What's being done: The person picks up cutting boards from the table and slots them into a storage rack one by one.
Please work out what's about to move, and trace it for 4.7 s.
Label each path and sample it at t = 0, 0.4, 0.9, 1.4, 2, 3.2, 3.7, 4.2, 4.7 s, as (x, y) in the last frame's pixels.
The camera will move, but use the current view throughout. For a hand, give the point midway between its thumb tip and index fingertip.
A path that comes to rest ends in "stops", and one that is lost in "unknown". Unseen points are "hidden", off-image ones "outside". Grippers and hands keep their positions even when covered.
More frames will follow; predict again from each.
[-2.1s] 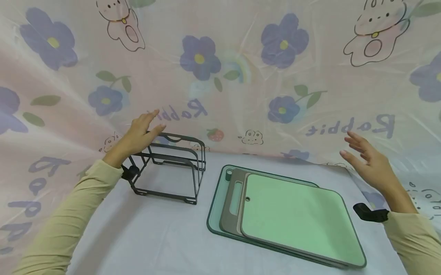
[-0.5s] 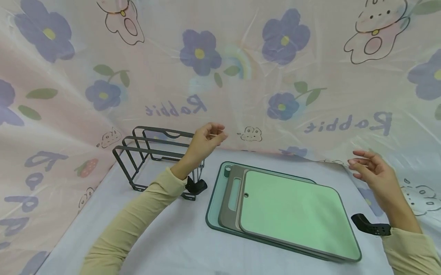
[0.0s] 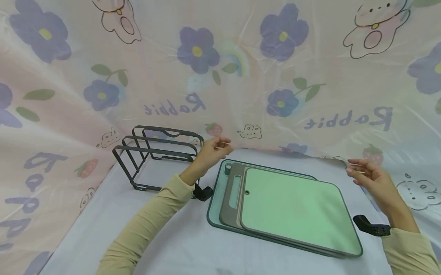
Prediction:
left hand: (234, 146) (236, 158) (237, 168) (242, 175) (246, 185) (251, 188) stops
right hand: (352, 168) (352, 177) (348, 187) (346, 197) (347, 205) (345, 209) (345, 208) (347, 207) (351, 207)

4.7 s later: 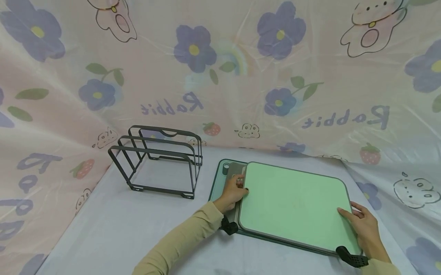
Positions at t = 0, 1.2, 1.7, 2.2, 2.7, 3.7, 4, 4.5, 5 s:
light green cutting board: (296, 205) (295, 197) (293, 191) (294, 185) (295, 178) (302, 158) (301, 150) (296, 138) (290, 125)
left hand: (249, 185) (243, 176) (239, 169) (238, 163) (236, 158) (235, 137) (232, 129) (225, 118) (219, 105)
right hand: (349, 206) (351, 194) (353, 189) (356, 187) (358, 181) (370, 169) (371, 160) (362, 149) (357, 132)

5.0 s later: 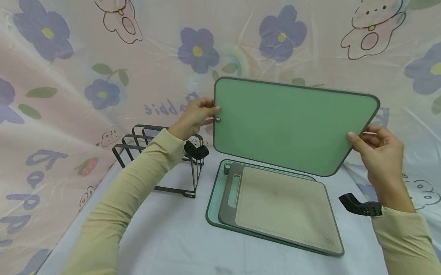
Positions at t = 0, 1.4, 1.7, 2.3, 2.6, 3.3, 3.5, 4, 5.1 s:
light green cutting board: (290, 125) (243, 107) (231, 107) (211, 106) (201, 106) (185, 111) (181, 113) (174, 117) (165, 125)
left hand: (221, 106) (184, 89) (175, 89) (157, 88) (148, 88) (134, 94) (132, 95) (121, 100) (114, 112)
right hand: (356, 132) (299, 114) (288, 111) (266, 109) (257, 110) (238, 115) (235, 117) (227, 121) (218, 127)

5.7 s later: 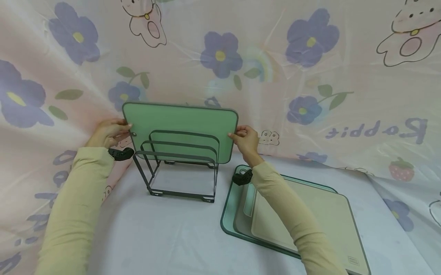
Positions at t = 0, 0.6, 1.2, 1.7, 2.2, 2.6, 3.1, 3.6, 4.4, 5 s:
left hand: (133, 124) (131, 129) (131, 132) (131, 129) (132, 128) (130, 130) (128, 131) (128, 131) (117, 124) (135, 116)
right hand: (234, 132) (232, 131) (230, 130) (231, 130) (231, 131) (230, 131) (229, 131) (230, 129) (238, 123) (253, 121)

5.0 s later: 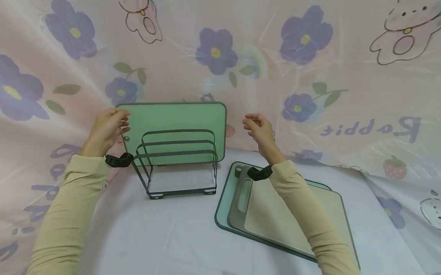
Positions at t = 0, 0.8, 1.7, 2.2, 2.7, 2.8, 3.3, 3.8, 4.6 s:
left hand: (131, 112) (168, 107) (222, 122) (241, 142) (251, 157) (251, 161) (249, 172) (247, 177) (241, 185)
right hand: (247, 118) (275, 123) (330, 139) (356, 160) (362, 178) (363, 181) (360, 194) (356, 206) (352, 218)

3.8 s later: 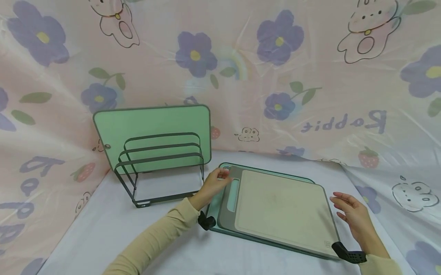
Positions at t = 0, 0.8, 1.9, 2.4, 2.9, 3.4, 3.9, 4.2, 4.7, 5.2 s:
beige cutting board with gray handle: (278, 210) (278, 210) (277, 208) (277, 208) (277, 208) (279, 206) (282, 203) (283, 202) (286, 202) (289, 201)
left hand: (233, 177) (228, 185) (230, 190) (230, 191) (230, 191) (230, 187) (230, 184) (230, 183) (233, 180) (235, 177)
right hand: (336, 197) (333, 209) (330, 211) unknown

